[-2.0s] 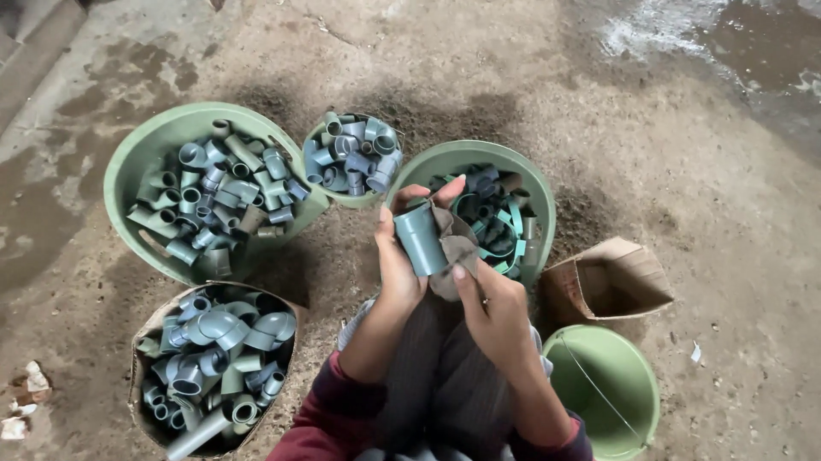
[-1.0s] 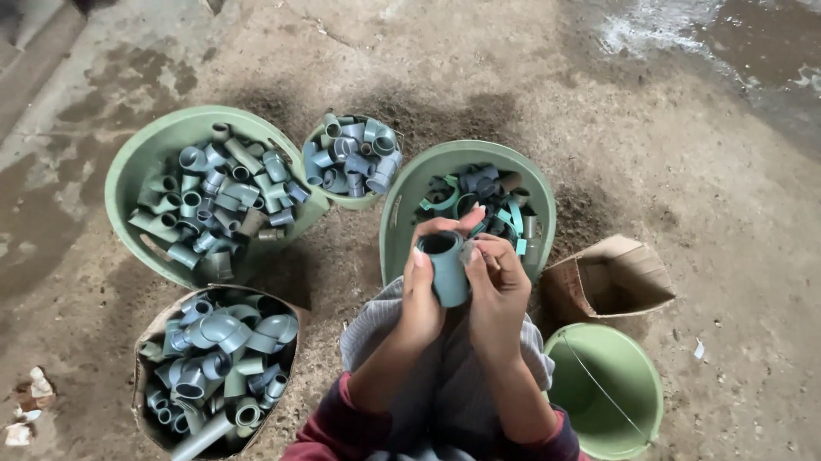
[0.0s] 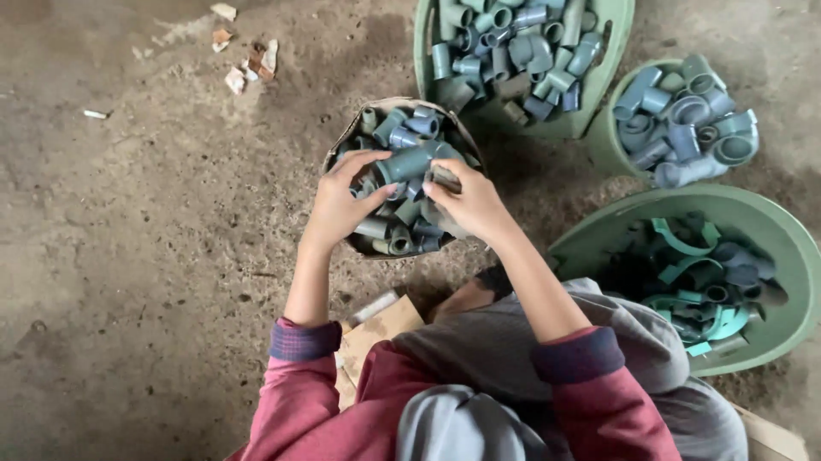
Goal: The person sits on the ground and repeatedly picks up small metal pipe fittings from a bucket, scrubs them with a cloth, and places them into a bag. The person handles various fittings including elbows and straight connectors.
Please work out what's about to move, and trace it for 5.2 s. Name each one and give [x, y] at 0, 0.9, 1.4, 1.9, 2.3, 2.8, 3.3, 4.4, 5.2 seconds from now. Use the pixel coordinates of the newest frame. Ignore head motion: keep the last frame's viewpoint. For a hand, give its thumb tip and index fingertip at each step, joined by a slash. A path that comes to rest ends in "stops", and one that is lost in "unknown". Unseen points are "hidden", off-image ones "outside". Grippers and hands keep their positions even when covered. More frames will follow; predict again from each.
gray cleaning cloth: [443, 199] [640, 234] [690, 305] [693, 306] outside outside [789, 381] [797, 385] [812, 419]
large teal pipe fitting: [408, 164] [358, 194] stops
small gray straight connector: hidden hidden hidden [668, 250] outside [793, 349] [811, 336] outside outside
left hand: [395, 189]/[389, 156] [582, 244]/[598, 227] [631, 247]/[632, 245] [668, 244]/[669, 240] outside [773, 323]/[796, 308] [802, 345]/[806, 305] outside outside
right hand: [423, 185]/[432, 164] [655, 252]/[675, 177] [691, 307]/[691, 292] [694, 311]/[727, 300] outside outside [797, 382]/outside [818, 391]/[816, 390] outside

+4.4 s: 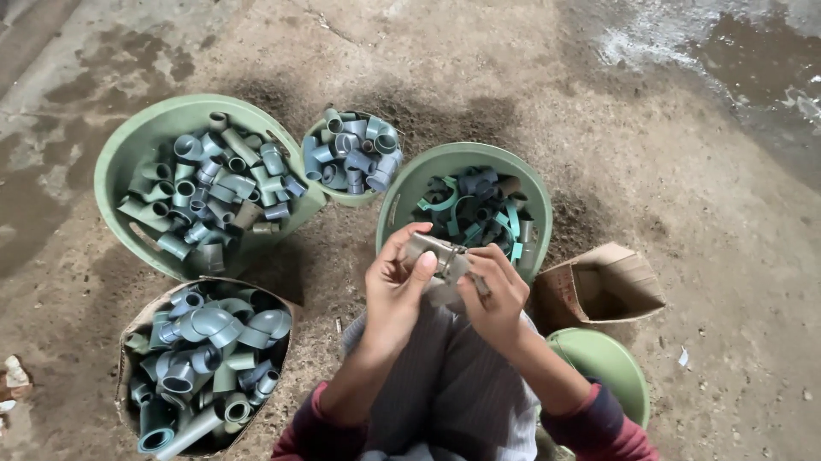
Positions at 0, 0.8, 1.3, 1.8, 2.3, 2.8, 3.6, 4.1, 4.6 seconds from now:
gray cleaning cloth: [450, 275] [455, 294] [460, 320] [492, 286] [461, 279] [476, 286] [511, 249] [519, 287] [466, 287]
small gray straight connector: [428, 251] [436, 264] [452, 266] [451, 277] [435, 273] [443, 258] [471, 268] [443, 253] [443, 270]
left hand: [435, 254]/[427, 225] [445, 273]/[433, 241] [459, 278]/[448, 247] [457, 284]/[454, 255] [432, 284]/[448, 254] [422, 246]/[437, 231] [460, 260]/[469, 246] [442, 264]/[431, 239] [446, 275]/[451, 258]
right hand: [458, 269]/[462, 267] [487, 259]/[478, 262] [473, 266]/[458, 264] [494, 286]/[499, 265] [457, 284]/[469, 272] [462, 272]/[476, 267] [497, 275]/[486, 278] [558, 260]/[541, 256] [477, 268]/[470, 273]

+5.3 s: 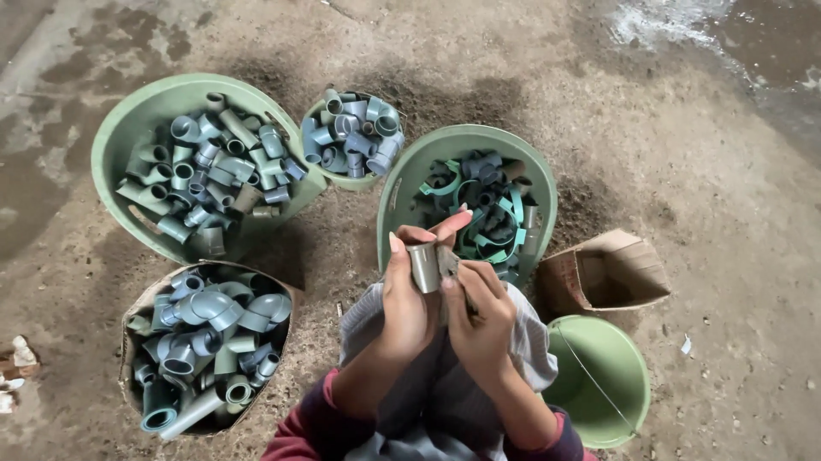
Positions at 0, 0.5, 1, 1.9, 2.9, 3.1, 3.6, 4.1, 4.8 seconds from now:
gray cleaning cloth: [452, 269] [416, 268] [222, 343] [446, 246] [446, 219] [453, 232] [458, 245] [478, 269] [490, 269]
small gray straight connector: [423, 266] [388, 248] [190, 372] [204, 385] stops
olive green pipe fitting: hidden hidden hidden hidden [426, 224] [438, 243] [445, 241] [461, 243] [484, 246]
left hand: [386, 241]/[428, 244] [375, 246]/[389, 217] [187, 362]/[178, 352] [377, 295]/[383, 291] [433, 237]/[426, 178] [443, 264]/[435, 206] [451, 246]/[462, 193] [461, 272]/[488, 229] [482, 272]/[484, 241]
right hand: [450, 273]/[447, 275] [408, 284]/[413, 268] [220, 359]/[219, 335] [448, 236]/[446, 225] [451, 232]/[447, 230] [466, 231]/[446, 223] [474, 243]/[467, 239] [477, 263]/[478, 255] [514, 234]/[497, 269]

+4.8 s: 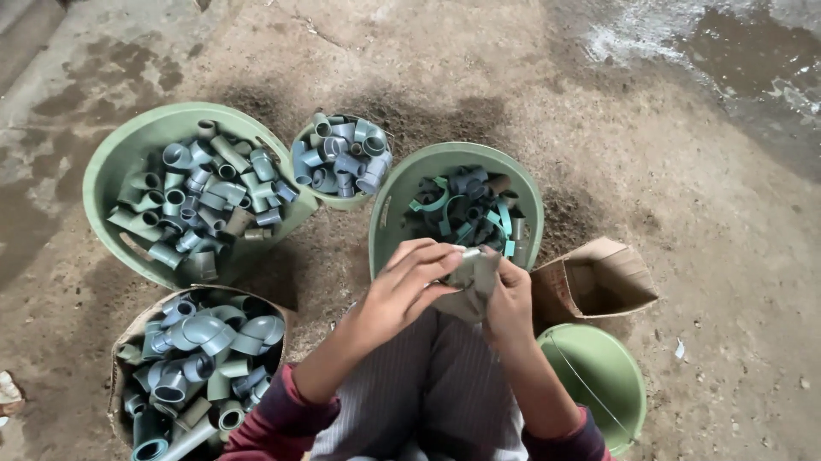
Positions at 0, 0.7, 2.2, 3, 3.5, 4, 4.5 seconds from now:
gray cleaning cloth: [471, 284] [474, 283] [466, 266] [456, 272] [458, 290] [469, 292] [459, 289]
olive green pipe fitting: [459, 262] [463, 271] [441, 260] [432, 279] [436, 289] stops
left hand: [459, 287]/[459, 258] [464, 288]/[471, 257] [445, 279]/[427, 245] [435, 288]/[436, 251] [449, 321]/[444, 265] [454, 315]/[430, 240] [453, 310]/[418, 230]
right hand: [491, 249]/[478, 284] [495, 255]/[483, 280] [475, 274]/[460, 269] [464, 275]/[458, 277] [476, 286]/[460, 290] [479, 297]/[471, 297] [468, 282]/[455, 287]

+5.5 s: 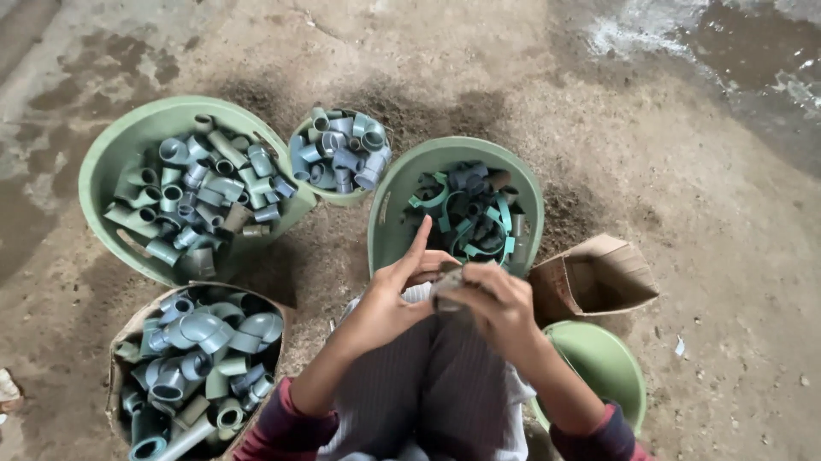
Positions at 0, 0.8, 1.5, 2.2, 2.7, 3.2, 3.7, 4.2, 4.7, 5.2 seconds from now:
gray cleaning cloth: [452, 289] [465, 287] [441, 292] [466, 277] [464, 267] [457, 280] [452, 291] [456, 292] [472, 276] [471, 310]
olive green pipe fitting: [445, 284] [422, 277] [421, 282] [470, 235] [434, 269] [442, 258] [442, 267] [455, 269] [449, 269] [456, 290]
left hand: [448, 299]/[427, 217] [427, 274]/[441, 251] [408, 271]/[424, 271] [449, 292]/[441, 292] [452, 276]/[454, 242] [422, 255]/[449, 243] [441, 274]/[438, 238] [442, 277]/[452, 257] [450, 268]/[441, 258] [454, 304]/[457, 269]
right hand: [462, 284]/[445, 288] [486, 271]/[479, 274] [433, 293]/[440, 293] [493, 263]/[502, 255] [472, 264]/[472, 257] [461, 283]/[469, 267] [469, 275]/[462, 265] [469, 272]/[472, 274] [476, 282]/[486, 278] [456, 283]/[458, 287]

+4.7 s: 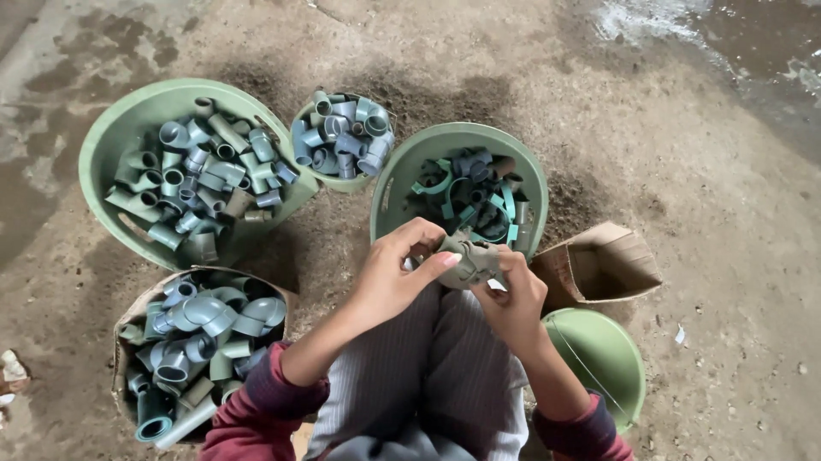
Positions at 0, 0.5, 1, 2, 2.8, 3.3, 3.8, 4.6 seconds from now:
gray cleaning cloth: [476, 264] [474, 298] [470, 257] [236, 325] [293, 264] [483, 205] [469, 240] [434, 217]
olive green pipe fitting: [454, 256] [461, 277] [439, 268] [230, 344] [222, 372] [238, 385] stops
dark blue-gray pipe fitting: hidden hidden hidden hidden hidden hidden [434, 227] [405, 216]
left hand: [454, 256]/[446, 245] [459, 292]/[462, 256] [407, 263]/[454, 232] [251, 338]/[241, 322] [254, 371]/[240, 362] [415, 236]/[414, 230] [441, 233]/[436, 218] [400, 214]/[409, 198]
right hand: [480, 270]/[491, 266] [459, 271]/[461, 275] [451, 291]/[439, 284] [235, 355]/[220, 328] [310, 266]/[298, 237] [475, 199]/[488, 196] [476, 224]/[473, 227] [455, 228]/[438, 204]

